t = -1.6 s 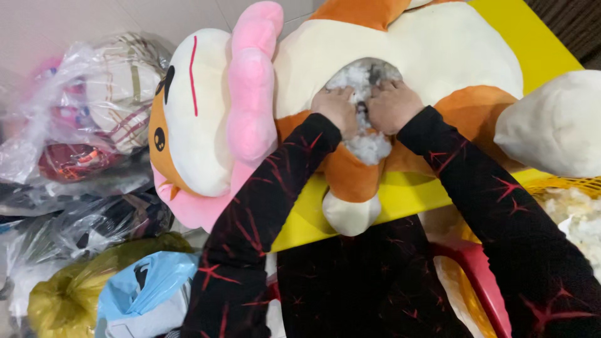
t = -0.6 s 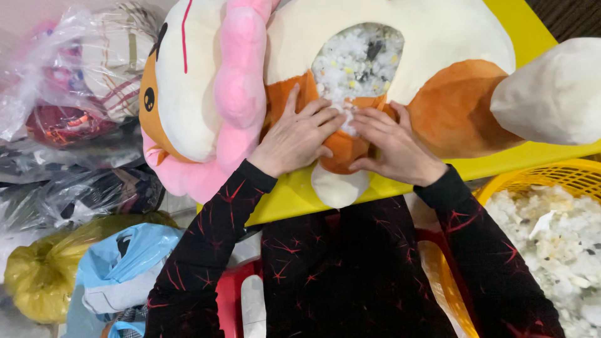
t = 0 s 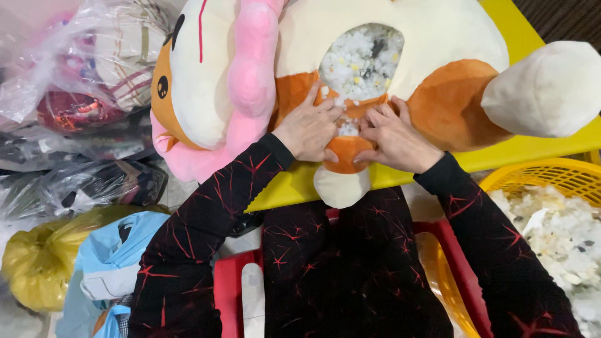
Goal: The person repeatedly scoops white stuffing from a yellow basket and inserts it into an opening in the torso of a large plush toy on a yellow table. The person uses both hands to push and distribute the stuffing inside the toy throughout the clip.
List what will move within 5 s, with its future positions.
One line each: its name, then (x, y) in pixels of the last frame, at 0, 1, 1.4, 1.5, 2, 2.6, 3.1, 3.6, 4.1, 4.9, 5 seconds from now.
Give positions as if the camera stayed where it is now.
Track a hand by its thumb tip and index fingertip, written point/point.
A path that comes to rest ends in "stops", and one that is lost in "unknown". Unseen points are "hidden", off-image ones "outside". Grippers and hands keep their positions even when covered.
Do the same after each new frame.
large orange and cream plush lion with pink mane: (350, 61) (350, 61) (343, 62) (345, 66) (350, 60) (358, 62) (360, 63) (368, 58) (343, 66) stops
left hand: (332, 163)/(324, 132) (320, 89)/(309, 63) (269, 75)/(274, 49) (271, 72)/(278, 47) (272, 59)/(284, 42) (329, 82)/(333, 53) (343, 74)/(338, 70) (362, 66)/(372, 64) (533, 214)/(540, 208) (540, 275)/(541, 272) (541, 277)/(542, 268)
right hand: (359, 163)/(364, 140) (339, 66)/(335, 57) (295, 56)/(301, 83) (293, 63)/(294, 75) (302, 82)/(315, 87) (347, 91)/(356, 92) (381, 103)/(389, 105) (383, 98)/(395, 92) (591, 268)/(588, 255) (501, 305)/(501, 293) (523, 299)/(524, 283)

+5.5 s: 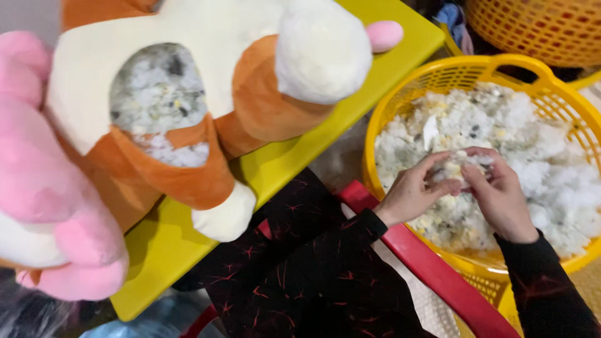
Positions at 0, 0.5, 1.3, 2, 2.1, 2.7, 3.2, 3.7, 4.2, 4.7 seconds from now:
large orange and cream plush lion with pink mane: (158, 101) (158, 101) (172, 77) (172, 87) (168, 93) stops
clump of white stuffing with yellow flecks: (460, 167) (197, 91) hidden hidden hidden hidden hidden hidden hidden hidden
clump of white stuffing: hidden hidden hidden hidden hidden hidden (478, 184) (515, 187) (386, 171) (139, 73)
left hand: (458, 187)/(448, 149) (152, 115)/(152, 87) (177, 103)/(181, 101) (187, 114)/(192, 103) (200, 113)/(202, 91) (476, 211)/(485, 203) (472, 211)/(467, 155) (441, 170)/(440, 159) (374, 192)/(377, 164) (141, 105)/(122, 72)
right hand: (464, 168)/(463, 152) (237, 99)/(223, 82) (206, 102)/(217, 99) (222, 152)/(197, 107) (300, 180)/(269, 134) (510, 235)/(529, 212) (486, 186)/(496, 186) (499, 198)/(529, 179) (394, 203)/(403, 158) (179, 84)/(154, 62)

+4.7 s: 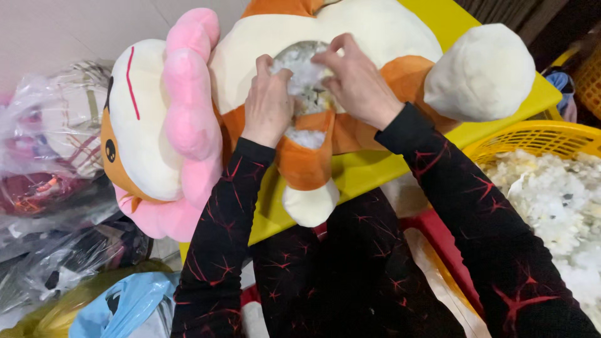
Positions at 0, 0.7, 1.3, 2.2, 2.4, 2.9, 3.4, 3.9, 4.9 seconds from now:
clump of white stuffing: hidden hidden hidden (524, 268) (524, 268) (524, 268) (555, 247) (562, 223) (308, 72)
left hand: (291, 98)/(290, 69) (302, 118)/(291, 122) (301, 108)/(306, 104) (322, 103)/(325, 81) (351, 104)/(348, 103) (460, 178)/(476, 162) (540, 234)/(560, 221) (571, 252)/(565, 191) (293, 100)/(296, 69)
right hand: (328, 89)/(319, 67) (319, 117)/(353, 122) (334, 124)/(329, 105) (354, 154)/(337, 111) (442, 193)/(425, 148) (560, 300)/(566, 252) (566, 260)/(572, 247) (559, 246)/(577, 225) (308, 120)/(323, 102)

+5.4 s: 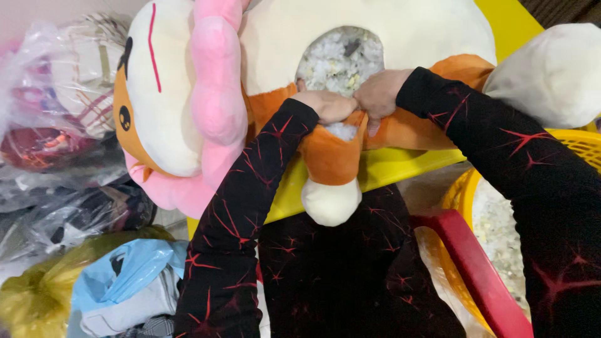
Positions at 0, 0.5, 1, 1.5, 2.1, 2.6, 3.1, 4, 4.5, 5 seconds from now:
clump of white stuffing with dark flecks: hidden hidden hidden (576, 241) outside outside outside (343, 65) (337, 62) (341, 59)
left hand: (355, 103)/(342, 109) (361, 101)/(362, 67) (514, 283)/(540, 250) (551, 293)/(570, 282) outside (598, 244)/outside outside (328, 102)/(332, 45) (330, 86)/(324, 83) (328, 77)/(326, 79)
right hand: (374, 137)/(370, 116) (494, 209)/(456, 156) (593, 290)/outside (571, 232)/(586, 227) outside outside (600, 267)/outside (362, 76)/(365, 30) (349, 91)/(372, 91) (355, 91)/(371, 88)

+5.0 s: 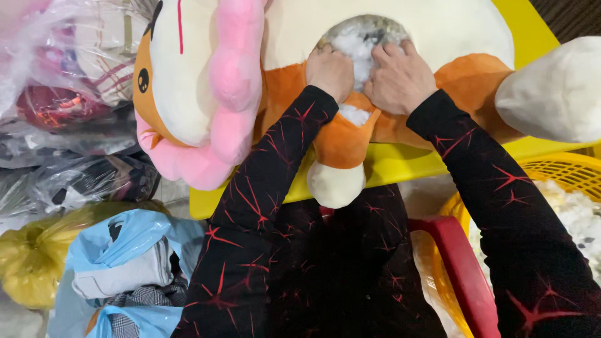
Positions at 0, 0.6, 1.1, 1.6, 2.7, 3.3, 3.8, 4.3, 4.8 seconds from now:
large orange and cream plush lion with pink mane: (347, 61) (345, 69) (339, 58) (339, 56) (339, 56) (339, 56) (339, 54) (342, 49) (342, 58)
clump of white stuffing: hidden hidden hidden hidden (583, 248) (389, 78) (364, 33) (353, 37) (357, 44)
left hand: (343, 69)/(341, 71) (404, 120)/(377, 90) (392, 120)/(367, 95) (519, 226)/(534, 203) (576, 259)/(586, 230) (365, 93)/(371, 58) (348, 82)/(360, 40) (342, 54)/(333, 47) (347, 76)/(354, 69)
right hand: (369, 83)/(386, 83) (486, 216)/(487, 176) (572, 281)/(568, 271) (500, 279)/(546, 258) (573, 259)/(594, 233) (415, 75)/(418, 61) (386, 44)/(388, 20) (375, 56)/(378, 41) (386, 61)/(382, 47)

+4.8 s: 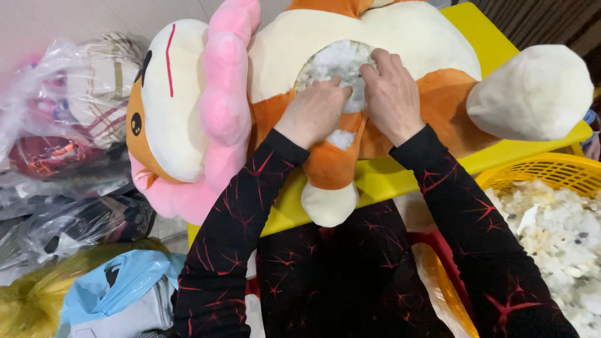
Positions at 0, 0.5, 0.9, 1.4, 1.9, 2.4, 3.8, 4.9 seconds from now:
large orange and cream plush lion with pink mane: (329, 84) (331, 77) (328, 77) (352, 91) (352, 91) (352, 91) (329, 76) (364, 83)
clump of white stuffing: hidden hidden hidden hidden (490, 304) (559, 271) (335, 76) hidden
left hand: (335, 100)/(341, 94) (332, 90)/(318, 62) (330, 86)/(327, 62) (443, 130)/(451, 115) (551, 292)/(553, 285) (560, 280)/(561, 244) (324, 97)/(319, 89) (536, 264)/(561, 257)
right hand: (370, 85)/(365, 73) (355, 76)/(358, 56) (354, 79)/(355, 61) outside (496, 322)/(501, 298) (556, 289)/(556, 267) (363, 94)/(367, 94) outside

